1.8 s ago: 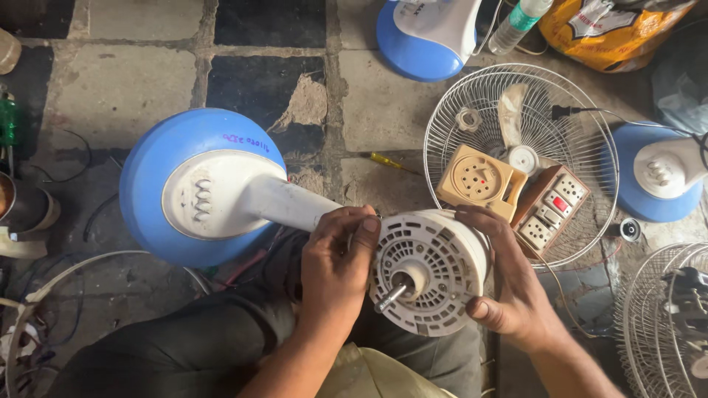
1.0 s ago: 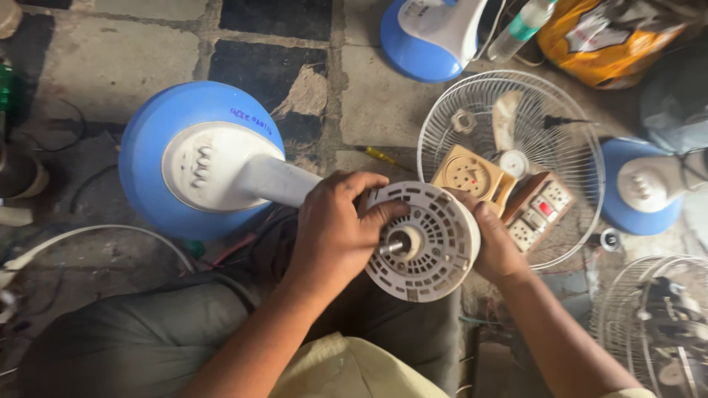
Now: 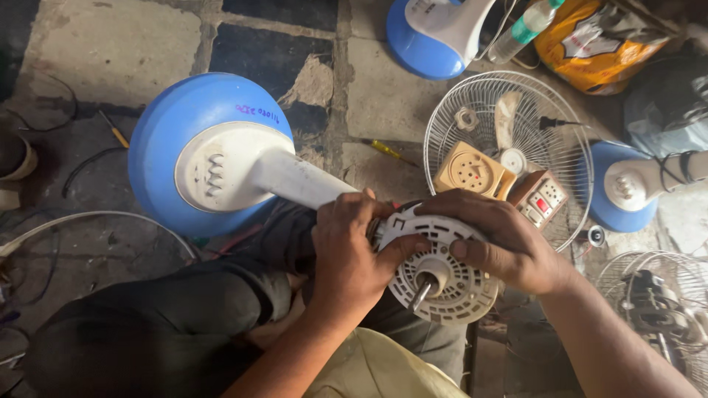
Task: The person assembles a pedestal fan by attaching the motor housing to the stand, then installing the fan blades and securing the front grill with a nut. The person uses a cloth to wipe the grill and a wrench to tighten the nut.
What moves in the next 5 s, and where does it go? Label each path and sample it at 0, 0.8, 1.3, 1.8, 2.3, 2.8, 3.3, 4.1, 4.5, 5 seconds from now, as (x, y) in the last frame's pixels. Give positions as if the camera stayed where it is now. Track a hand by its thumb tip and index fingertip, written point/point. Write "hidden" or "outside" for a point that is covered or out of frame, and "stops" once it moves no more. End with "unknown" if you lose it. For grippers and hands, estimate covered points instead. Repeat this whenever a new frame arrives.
blue and white fan body with bare motor shaft: (297, 180) (297, 184) (291, 181) (286, 177) (292, 171) (288, 176) (280, 174) (189, 77) (202, 83) (196, 84)
left hand: (424, 245)/(391, 211) (375, 267)/(377, 260) (416, 310)/(430, 177) (417, 297)/(439, 152) (420, 285)/(439, 147) (427, 235)/(430, 221) (453, 232)/(440, 154) (148, 16)/outside (93, 36)/outside unknown
right hand: (462, 255)/(429, 212) (463, 245)/(437, 211) (468, 242)/(452, 196) (459, 264)/(466, 194) (457, 259)/(486, 200) (454, 264)/(485, 210) (453, 255)/(490, 188) (158, 97)/(173, 62) (139, 65)/(143, 28) (428, 96)/(437, 72)

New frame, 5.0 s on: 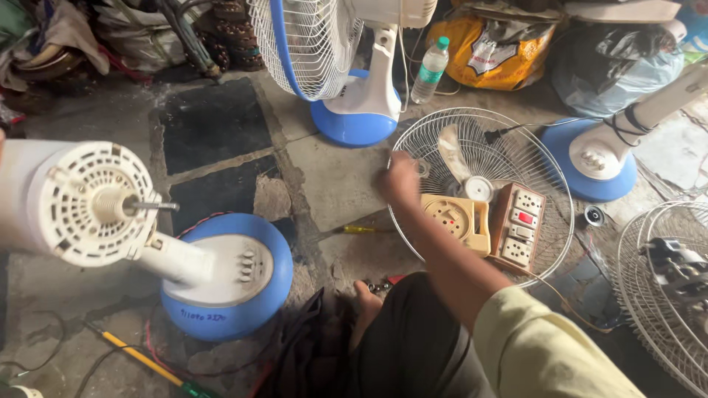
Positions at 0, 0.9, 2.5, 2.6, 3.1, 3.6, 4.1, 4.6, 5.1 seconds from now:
blue and white fan body with bare motor shaft: (165, 266) (159, 271) (179, 253) (177, 259) (192, 255) stops
white plastic locking nut: (419, 168) (184, 203) (213, 218) (314, 209) hidden hidden hidden hidden hidden
beige extension cord reel: (456, 223) (456, 223) (456, 223) (456, 223) (456, 223) (456, 223) (474, 248) (504, 266) (516, 352)
wooden socket board with red switch: (519, 228) (519, 228) (519, 228) (519, 228) (519, 228) (536, 222) (562, 257) (589, 305) (590, 290)
right hand: (382, 172)/(380, 150) (207, 207)/(218, 190) (227, 243)/(236, 196) (310, 231)/(322, 192) (545, 252)/(560, 249) (494, 249)/(541, 251) (538, 302)/(578, 274) (558, 324)/(594, 336) (563, 293)/(587, 284)

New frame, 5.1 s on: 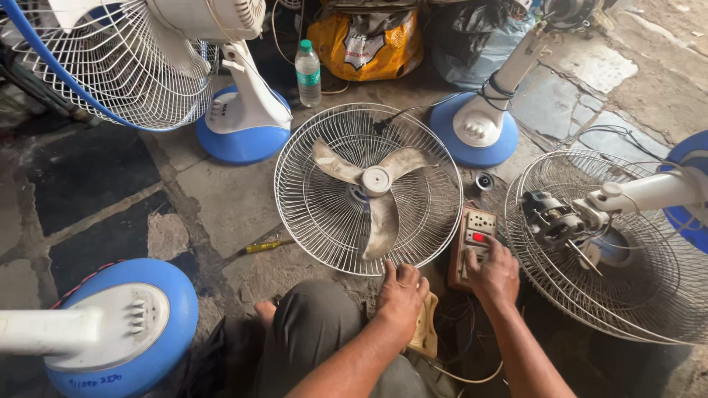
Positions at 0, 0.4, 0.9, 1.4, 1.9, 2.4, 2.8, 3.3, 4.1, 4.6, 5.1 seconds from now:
beige extension cord reel: (421, 324) (410, 316) stops
white wire rear grill with perforated hub: (368, 188) (372, 188) (375, 182) (366, 175) (438, 159) (500, 121) (460, 118) (393, 146) (450, 154) (431, 164) (346, 220)
wire front grill with blue center cap: (361, 192) (362, 192) (365, 185) (358, 200) (371, 189) (352, 187) (311, 198) (331, 210) stops
dusty three-blade fan propeller: (376, 180) (377, 181) (379, 173) (385, 172) (457, 152) (510, 114) (473, 111) (392, 138) (271, 171) outside outside
left hand: (396, 345)/(423, 274) (392, 275)/(376, 245) (306, 229)/(289, 222) (303, 207)/(279, 195) (318, 224)/(314, 223) (291, 223)/(300, 233) (241, 252)/(251, 252) (312, 217)/(293, 203) (283, 255)/(248, 223) (395, 273)/(348, 204) (179, 339)/(137, 284)
right hand: (467, 252)/(488, 237) (433, 225)/(453, 208) (452, 226)/(474, 222) (449, 230)/(459, 216) (516, 242)/(501, 223) (571, 214)/(550, 201) (530, 204)/(521, 183) (470, 211)/(469, 187) (544, 203)/(538, 202) (462, 286)/(431, 286) (397, 357)/(396, 350)

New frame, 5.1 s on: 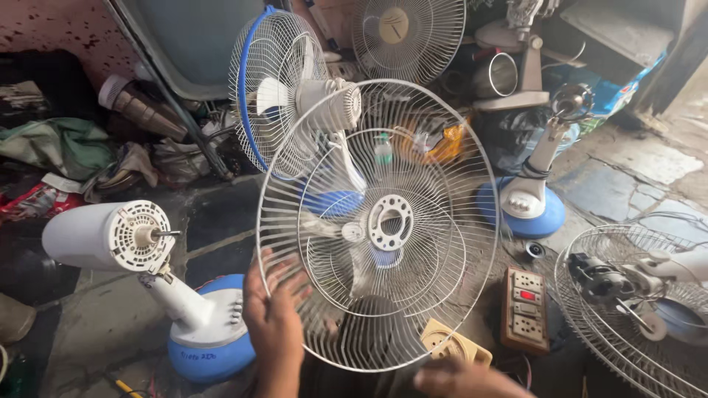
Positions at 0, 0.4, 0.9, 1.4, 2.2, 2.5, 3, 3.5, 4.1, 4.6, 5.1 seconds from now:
white wire rear grill with perforated hub: (389, 222) (312, 249) outside (39, 304) (174, 253) (176, 239) (122, 236) (119, 199) (357, 219) (377, 270) (368, 277)
dark wiping cloth: hidden hidden outside (209, 375) (120, 232) outside (216, 365) (265, 312) (470, 249) (429, 215) (414, 204)
left hand: (285, 284)/(267, 251) (163, 366)/(133, 321) outside outside outside outside outside outside (179, 170)/(192, 183) (273, 222)/(228, 192) (255, 238)/(215, 206)
right hand: (424, 365)/(425, 368) (468, 283)/(457, 280) outside/(246, 384) outside/(248, 364) (136, 222)/(121, 187) (180, 379)/(132, 383) (231, 319)/(192, 305) (259, 319)/(249, 310) (500, 163)/(505, 160) (406, 218)/(411, 212) (388, 206)/(388, 193)

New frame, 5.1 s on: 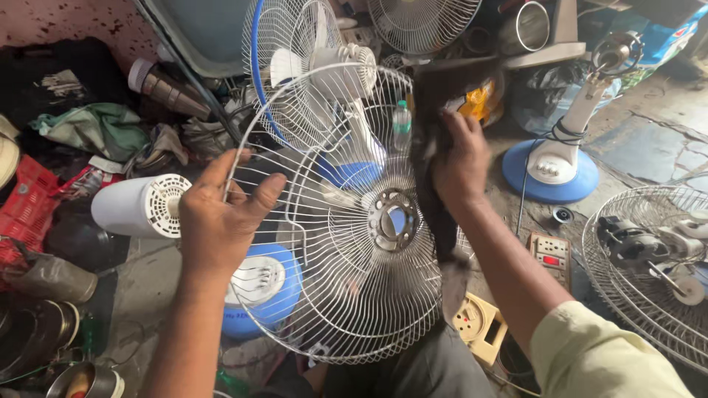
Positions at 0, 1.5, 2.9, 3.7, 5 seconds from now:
white wire rear grill with perforated hub: (389, 220) (365, 214) (330, 238) (358, 235) (350, 230)
dark wiping cloth: (440, 155) (407, 195) (345, 199) (365, 290) (398, 223)
left hand: (282, 180)/(247, 154) (253, 184)/(232, 169) (243, 206)/(222, 187) (240, 218)/(222, 202) (257, 217)/(208, 197)
right hand: (413, 157)/(414, 144) (401, 220)/(394, 193) (339, 192)/(338, 178) (361, 318)/(352, 299) (396, 237)/(380, 213)

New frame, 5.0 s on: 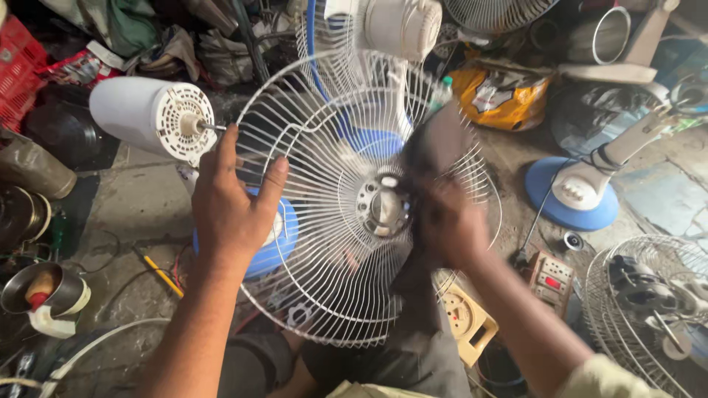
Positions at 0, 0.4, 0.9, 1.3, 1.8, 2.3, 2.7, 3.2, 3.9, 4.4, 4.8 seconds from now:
white wire rear grill with perforated hub: (383, 205) (382, 205) (377, 205) (377, 207) (387, 209) (394, 208) (388, 210) (380, 215) (391, 216) (391, 215) outside
dark wiping cloth: (426, 210) (411, 249) (405, 260) (401, 272) (427, 244) (438, 195) (414, 188) (378, 220) (360, 268) (288, 335) outside
left hand: (284, 162)/(233, 124) (287, 160)/(232, 122) (284, 164)/(227, 129) (282, 165)/(225, 131) (292, 164)/(235, 125) (297, 163)/(242, 120) (296, 164)/(241, 122) (299, 164)/(242, 123) (277, 179)/(227, 134) (252, 164)/(179, 105) unknown
right hand: (419, 224)/(410, 194) (408, 248)/(397, 211) (414, 247)/(404, 216) (422, 259)/(405, 227) (431, 213)/(426, 187) (426, 183)/(427, 163) (413, 205)/(406, 188) (370, 264)/(371, 248) (370, 259)/(372, 254) (344, 285)/(330, 243) (457, 183)/(405, 180)

